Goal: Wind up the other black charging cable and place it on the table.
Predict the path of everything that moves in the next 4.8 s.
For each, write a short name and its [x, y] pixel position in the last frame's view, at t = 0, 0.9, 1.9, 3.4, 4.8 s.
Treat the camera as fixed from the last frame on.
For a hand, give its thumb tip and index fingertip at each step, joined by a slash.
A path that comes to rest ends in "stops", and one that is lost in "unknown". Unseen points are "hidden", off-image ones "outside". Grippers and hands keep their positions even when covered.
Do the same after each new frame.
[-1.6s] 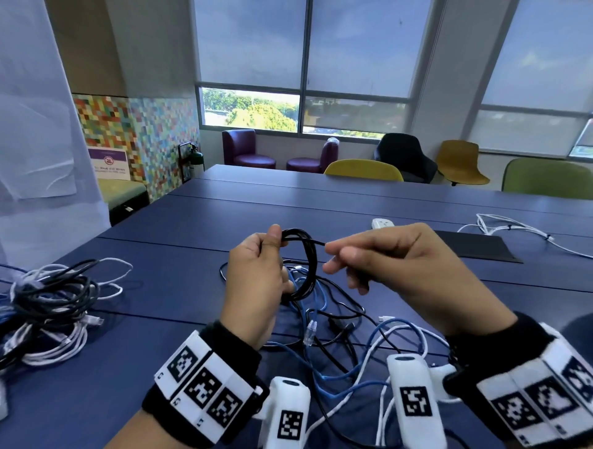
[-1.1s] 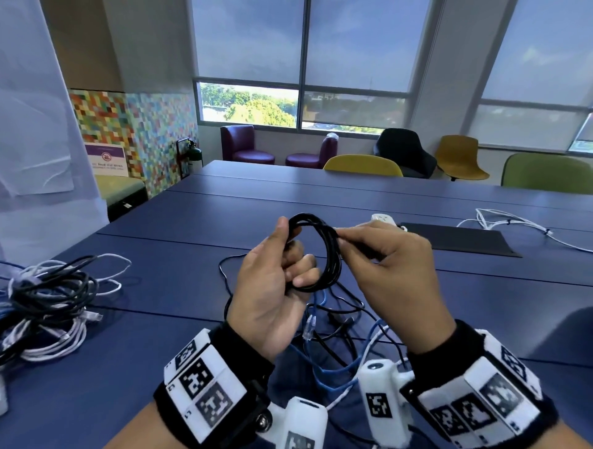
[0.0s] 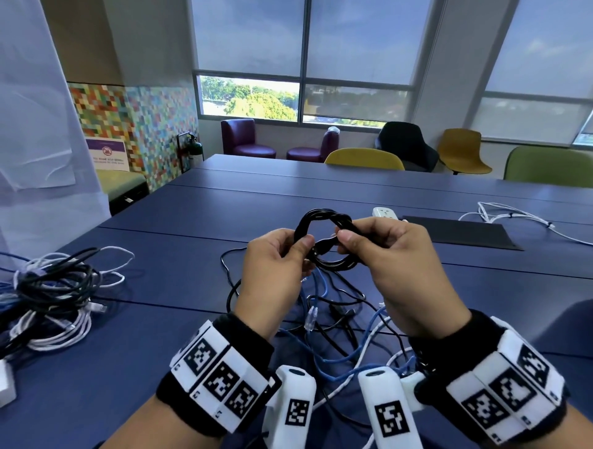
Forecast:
black charging cable: [326, 239] [316, 239] [52, 297] [28, 342] [28, 342]
thick black charging cable: [341, 317] [341, 317] hidden [248, 180] [261, 170]
left hand: [309, 235]/[316, 242] [293, 222]/[301, 221] [32, 294]/[18, 294] [253, 220]/[250, 222] unknown
right hand: [340, 233]/[337, 231] [328, 246]/[321, 236] [102, 304]/[86, 303] [284, 165]/[278, 169] [413, 228]/[439, 246]

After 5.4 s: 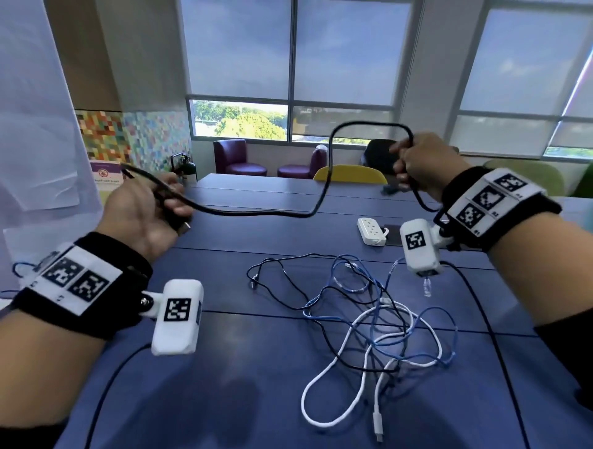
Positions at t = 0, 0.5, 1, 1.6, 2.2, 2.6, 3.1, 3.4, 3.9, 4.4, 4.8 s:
thick black charging cable: [310, 211] [280, 219] [287, 245] [296, 253] [296, 255] [272, 179] [322, 213] [339, 232] [338, 187] [291, 199] [310, 211]
left hand: [186, 182]/[164, 181] [113, 179]/[110, 168] [164, 235]/[174, 236] [249, 286]/[223, 318] [289, 232]/[310, 220] [249, 136]/[264, 127] [333, 204]/[340, 197] [351, 221]/[355, 241] [320, 163]/[360, 165] [283, 163]/[294, 165] [309, 184]/[318, 179]
right hand: [406, 156]/[391, 155] [418, 267]/[433, 289] [442, 234]/[432, 249] [420, 202]/[416, 216] [313, 247]/[299, 215] [335, 209]/[324, 198] [333, 229]/[327, 225] [350, 229]/[353, 217] [371, 183]/[367, 190] [319, 238]/[337, 262] [340, 218]/[354, 247]

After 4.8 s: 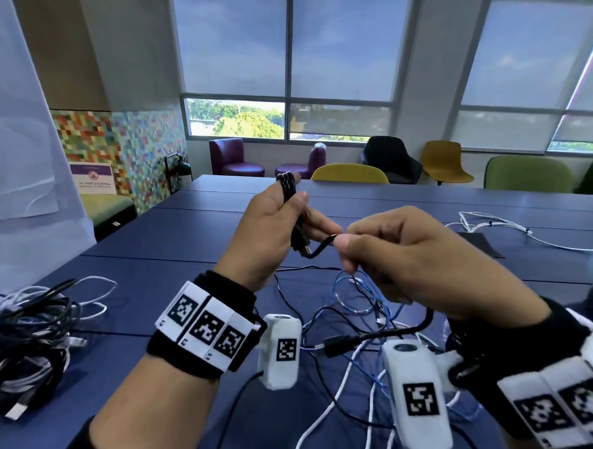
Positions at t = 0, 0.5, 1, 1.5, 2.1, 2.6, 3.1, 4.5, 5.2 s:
thick black charging cable: [301, 227] [323, 237] [349, 249] [330, 241] [322, 256] [318, 249] [328, 245] [308, 223] [307, 215]
left hand: [301, 192]/[311, 186] [333, 213]/[345, 218] [350, 211]/[327, 243] [313, 187]/[316, 227] [311, 201]/[314, 238] [311, 203]/[317, 230] [311, 206]/[313, 235] [278, 185]/[287, 215] [270, 186]/[285, 209]
right hand: [338, 239]/[357, 278] [378, 211]/[375, 242] [365, 219]/[361, 208] [341, 241]/[327, 218] [322, 254]/[330, 226] [325, 236]/[323, 231] [345, 210]/[340, 211] [363, 197]/[340, 214] [349, 228]/[336, 222]

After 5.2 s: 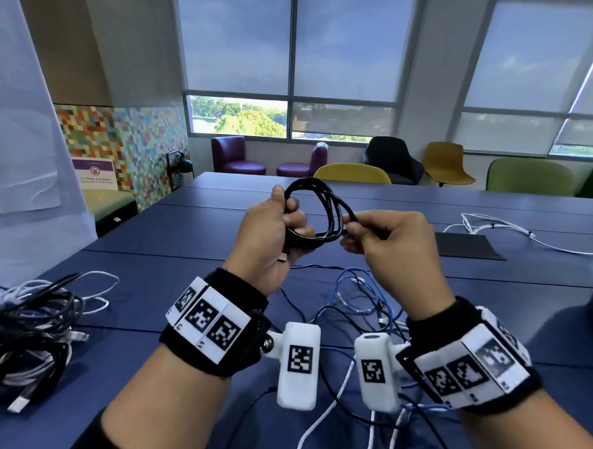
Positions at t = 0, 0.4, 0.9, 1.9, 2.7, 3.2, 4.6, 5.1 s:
thick black charging cable: [313, 213] [315, 206] [337, 211] [325, 215] [324, 218] [339, 243] outside [7, 413]
left hand: [277, 183]/[292, 206] [277, 181]/[298, 203] [304, 186]/[322, 192] [316, 188]/[334, 202] [309, 187]/[335, 191] [318, 182]/[360, 239] [15, 368]/outside [41, 384]/[3, 390]
right hand: [355, 226]/[343, 221] [344, 213]/[327, 216] [357, 214]/[382, 189] [354, 231]/[336, 212] [326, 235]/[318, 232] [320, 247]/[327, 209] [52, 354]/[63, 338] [68, 375]/[92, 358]

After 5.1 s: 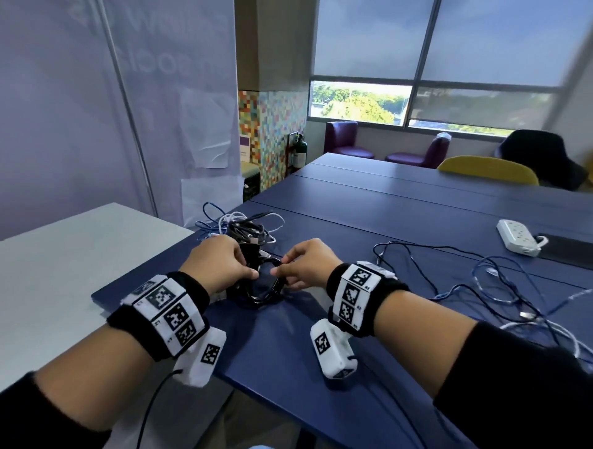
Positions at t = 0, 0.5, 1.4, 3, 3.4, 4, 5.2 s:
thick black charging cable: [259, 280] [287, 289] stops
thin black charging cable: [422, 264] [400, 250] [499, 137] [551, 156] outside [571, 89] [518, 177]
left hand: [261, 274]/[244, 270] [320, 258]/[299, 239] [421, 210]/[423, 226] [535, 167]/[523, 172] [440, 216]/[434, 225] [528, 142]/[525, 150] [426, 143]/[449, 147]
right hand: [271, 275]/[285, 268] [391, 277]/[392, 268] outside [558, 142]/[558, 156] unknown

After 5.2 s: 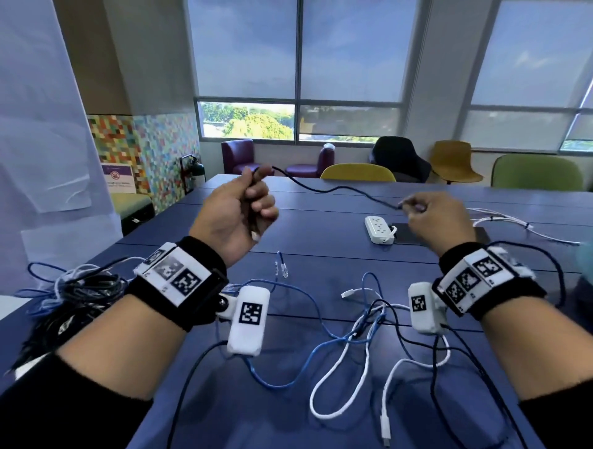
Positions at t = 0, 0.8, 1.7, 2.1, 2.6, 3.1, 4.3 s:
thin black charging cable: [329, 190] [330, 269] [289, 301] [319, 301] [329, 302] [265, 291] [303, 318]
left hand: [252, 168]/[269, 170] [315, 297]/[332, 292] [295, 268]/[297, 239] [316, 303]/[338, 298] [318, 303]/[324, 336] [237, 255]/[274, 245] [286, 304]/[318, 312]
right hand: [404, 210]/[397, 214] [369, 216]/[365, 236] [307, 329]/[330, 347] [320, 308]/[330, 304] [364, 283]/[339, 278] [344, 318]/[307, 298] [371, 285]/[345, 271]

